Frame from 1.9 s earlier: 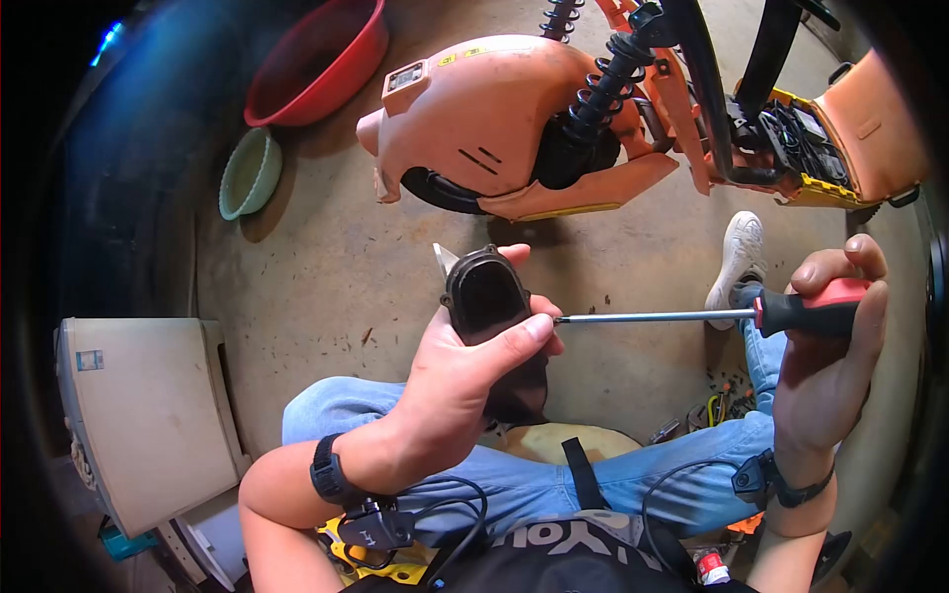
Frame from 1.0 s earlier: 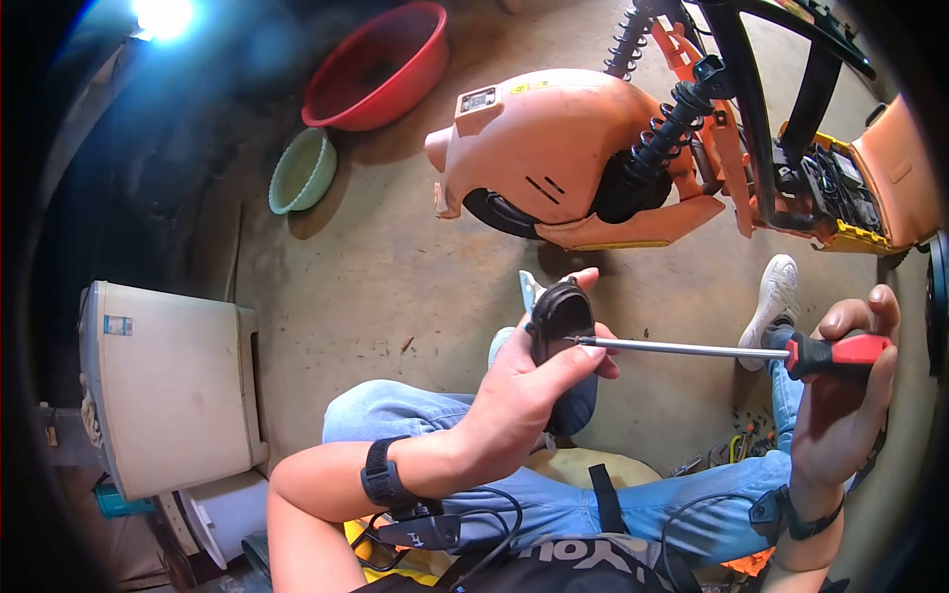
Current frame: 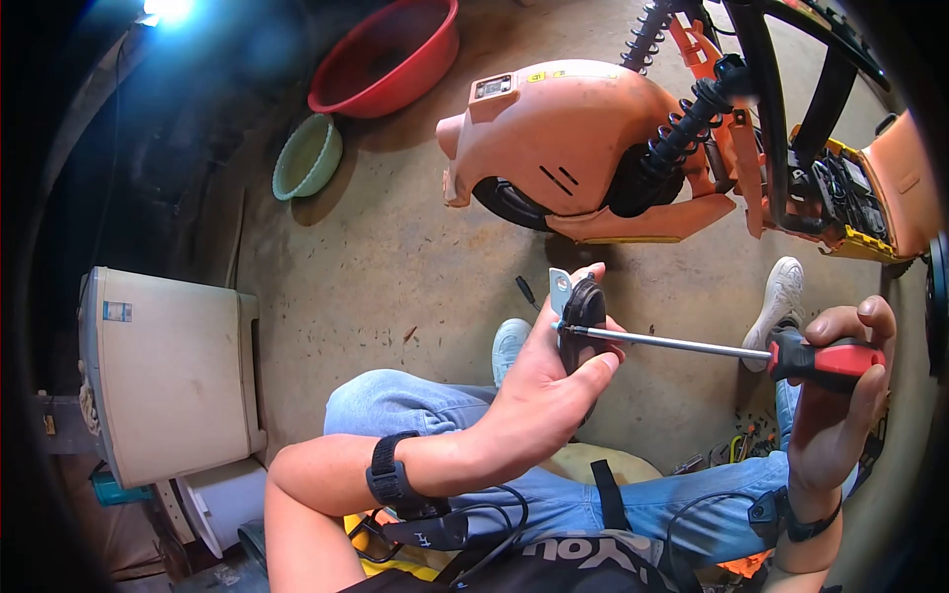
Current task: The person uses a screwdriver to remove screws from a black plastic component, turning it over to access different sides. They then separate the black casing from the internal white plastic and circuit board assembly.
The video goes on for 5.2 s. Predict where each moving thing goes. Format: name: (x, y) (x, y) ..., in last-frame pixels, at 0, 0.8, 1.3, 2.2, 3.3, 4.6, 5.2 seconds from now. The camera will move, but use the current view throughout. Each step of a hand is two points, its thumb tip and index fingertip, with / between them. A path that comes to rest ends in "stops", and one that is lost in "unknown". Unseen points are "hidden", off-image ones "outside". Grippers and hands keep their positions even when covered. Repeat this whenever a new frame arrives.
black plastic component with metal bracket: (583, 341) (563, 326) (559, 324) (560, 326) (555, 323) (567, 329) (570, 322)
red and black screwdriver: (770, 354) (747, 337) (739, 333) (737, 339) (731, 337) (741, 346) (736, 335)
small dark screw: (569, 328) (558, 315) (553, 312) (552, 314) (545, 310) (563, 320) (570, 309)
left hand: (617, 361)/(591, 275) (598, 346)/(564, 265) (594, 344)/(559, 267) (592, 347)/(561, 274) (588, 346)/(558, 274) (599, 354)/(572, 278) (597, 354)/(573, 281)
right hand: (889, 370)/(857, 293) (850, 356)/(837, 266) (839, 335)/(813, 273) (836, 345)/(810, 286) (825, 362)/(816, 270) (840, 363)/(819, 295) (832, 329)/(809, 281)

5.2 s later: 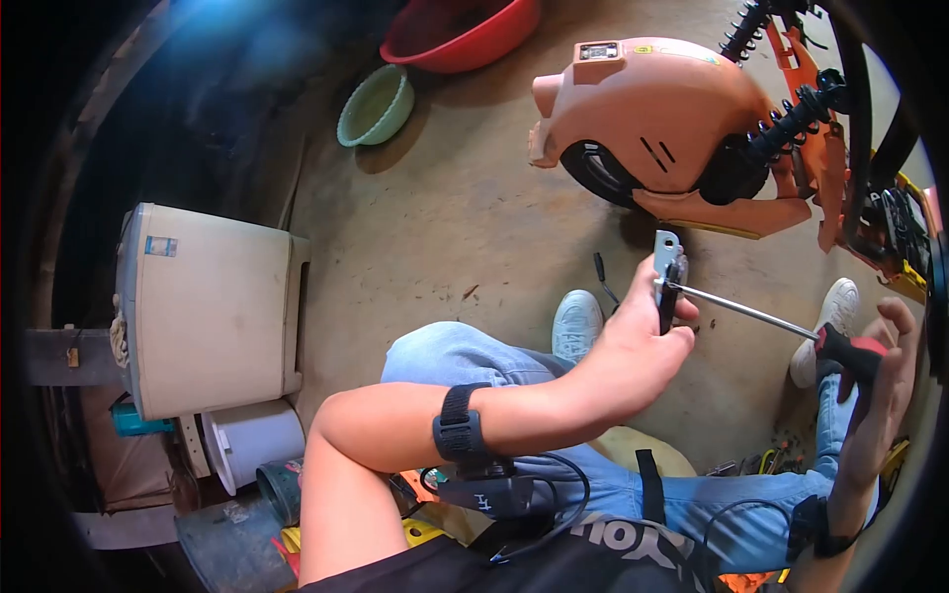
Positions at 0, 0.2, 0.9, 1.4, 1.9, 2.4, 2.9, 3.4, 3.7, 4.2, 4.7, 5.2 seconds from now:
black plastic component with metal bracket: (669, 296) (661, 289) (670, 301) (663, 298) (663, 299) (662, 313) (656, 297) (651, 282) (643, 272) (643, 266) (641, 246) (737, 52)
red and black screwdriver: (817, 338) (815, 334) (820, 342) (818, 343) (817, 343) (818, 339) (810, 334) (805, 324) (803, 321) (806, 320) (881, 348) (812, 427)
small dark screw: (667, 283) (660, 277) (669, 287) (663, 285) (663, 285) (707, 284) (698, 271) (653, 255) (636, 247) (635, 243) hidden hidden
right hand: (899, 349)/(881, 301) (874, 379)/(896, 286) (898, 366)/(882, 313) (900, 356)/(880, 313) (890, 370)/(885, 306) (862, 376)/(881, 318) (861, 366)/(858, 336) (866, 342)/(846, 326) stops

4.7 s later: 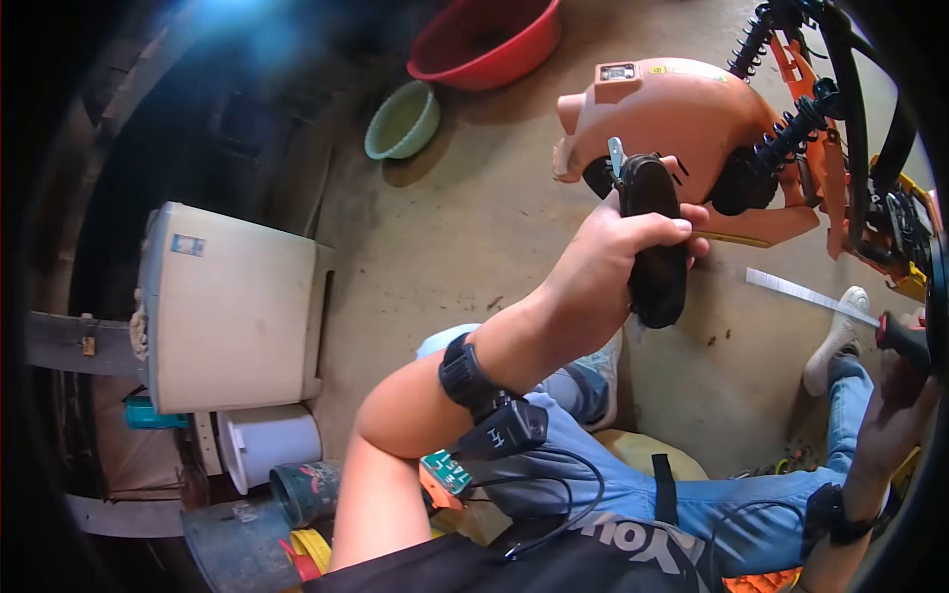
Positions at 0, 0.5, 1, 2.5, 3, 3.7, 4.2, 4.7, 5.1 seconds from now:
black plastic component with metal bracket: (654, 242) (713, 70) (814, 62) (595, 125) (518, 193) (606, 229) (628, 216) (604, 237) (603, 232)
red and black screwdriver: (879, 328) (814, 395) (735, 415) (572, 514) outside hidden (749, 334) (738, 310) (742, 319)
left hand: (681, 222)/(674, 168) (706, 0)/outside unknown

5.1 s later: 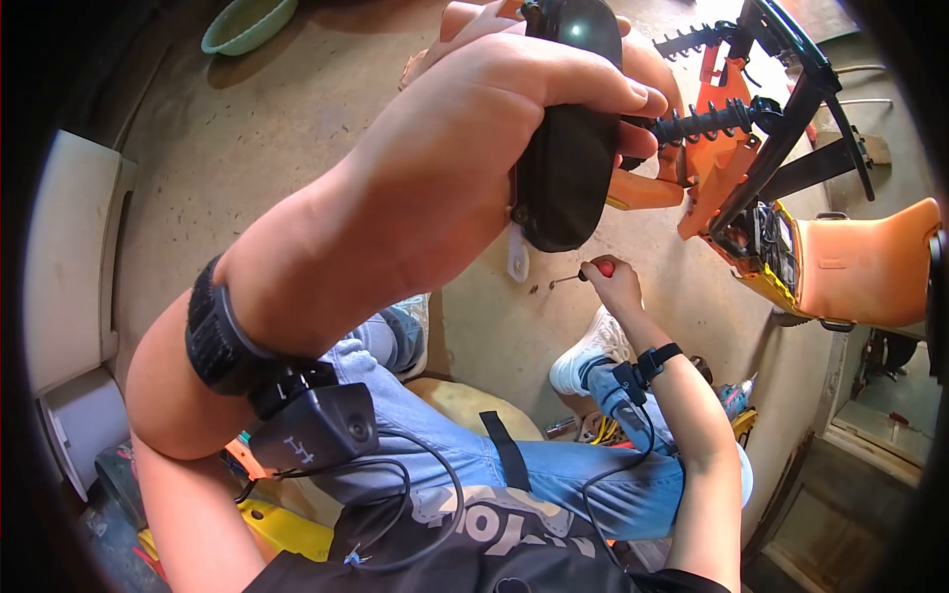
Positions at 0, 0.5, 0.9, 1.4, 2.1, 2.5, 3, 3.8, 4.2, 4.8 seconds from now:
black plastic component with metal bracket: (571, 126) (578, 134) (575, 154) (541, 153) (634, 238) (637, 242) (636, 236) (632, 222) (618, 215) (615, 238)
red and black screwdriver: (583, 274) (593, 268) (598, 263) (735, 271) (801, 355) (798, 355) (803, 356) (797, 359) (795, 351) (792, 350)
small dark screw: (552, 285) (564, 273) (557, 268) (578, 213) (708, 271) (710, 273) (728, 264) (701, 272) (693, 257) (656, 267)
left hand: (648, 67)/(681, 77) (647, 105)/(661, 125) (659, 126)/(668, 141) (612, 148)/(595, 97) (735, 233)/(687, 179) (733, 250)/(688, 183) (730, 267)/(692, 179) (718, 272)/(690, 178) (690, 254)/(678, 167) (679, 154)/(663, 165)
right hand: (584, 265)/(590, 269) (595, 258)/(600, 263) (605, 250)/(605, 258) (817, 276)/(769, 264) (866, 360)/(826, 350) (861, 361)/(822, 351) (867, 367)/(828, 354) (860, 377)/(826, 352) (849, 381)/(833, 344) (856, 363)/(824, 339)

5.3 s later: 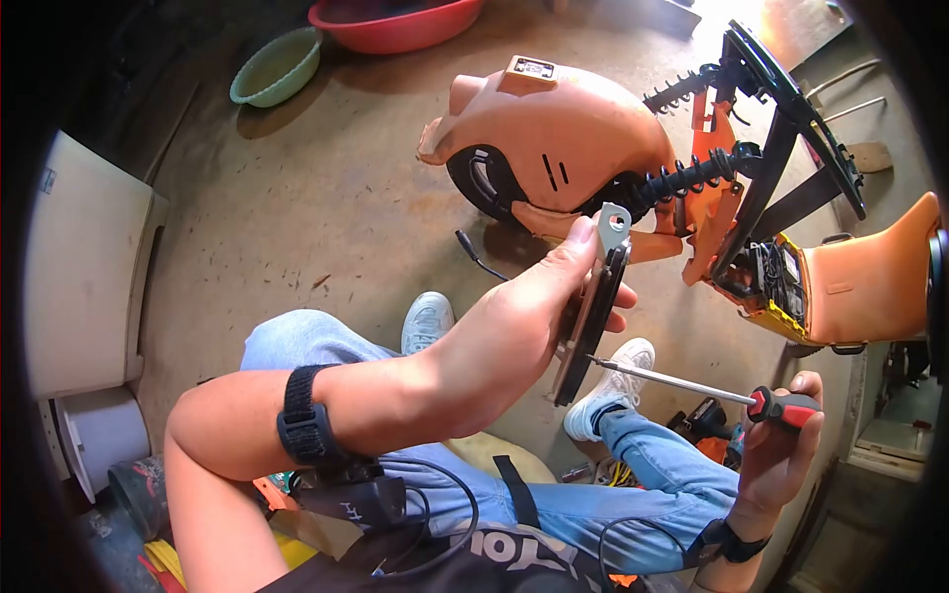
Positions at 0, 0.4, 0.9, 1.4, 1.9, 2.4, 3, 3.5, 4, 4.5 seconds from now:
black plastic component with metal bracket: (592, 314) (582, 307) (570, 298) (567, 291) (572, 295) (570, 294) (567, 284) (564, 285) stops
red and black screwdriver: (755, 402) (754, 400) (732, 397) (715, 394) (712, 392) (710, 390) (709, 386) stops
small dark screw: (593, 359) (590, 351) (566, 335) (555, 333) (556, 333) (558, 331) (558, 326) (555, 325) stops
right hand: (830, 409)/(796, 384) (828, 410)/(795, 382) (806, 429)/(785, 361) (808, 415)/(772, 366) (795, 402)/(766, 361) (792, 399)/(759, 355) (784, 406)/(772, 342) (786, 414)/(771, 350) (786, 416)/(770, 350) (767, 417)/(764, 350)

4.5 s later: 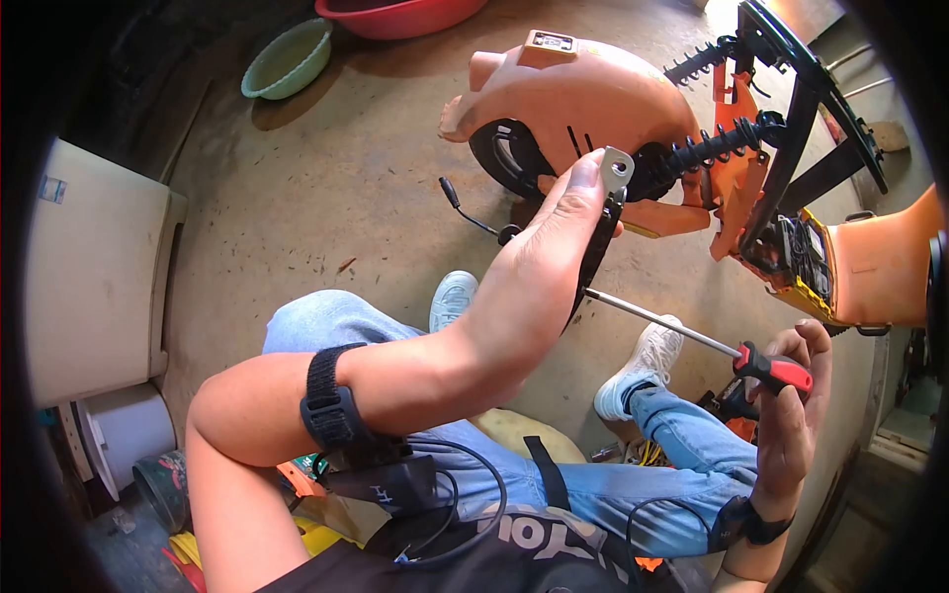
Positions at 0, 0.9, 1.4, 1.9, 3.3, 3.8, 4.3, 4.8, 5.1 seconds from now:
black plastic component with metal bracket: (596, 246) (562, 229) (547, 261) (567, 271) (557, 278) (554, 278) (551, 280) (552, 280) (556, 286)
red and black screwdriver: (740, 356) (741, 329) (755, 340) (737, 343) (710, 350) (710, 348) (707, 355) (711, 355) (706, 362)
small dark screw: (586, 291) hidden hidden (563, 302) (529, 316) (532, 313) (530, 313) (539, 309) (532, 318)
left hand: (585, 159)/(630, 197) (519, 147)/(587, 188) (486, 187)/(574, 227) (542, 182)/(586, 187) (538, 192)/(577, 209) (535, 197)/(572, 209) (533, 199)/(570, 211) (537, 197)/(572, 213) (543, 202)/(576, 219)
right hand: (806, 385)/(799, 319) (818, 359)/(803, 288) (852, 350)/(829, 294) (828, 342)/(793, 309) (788, 359)/(763, 327) (783, 363)/(772, 321) (770, 378)/(767, 329) (781, 371)/(769, 328) (797, 375)/(756, 352)

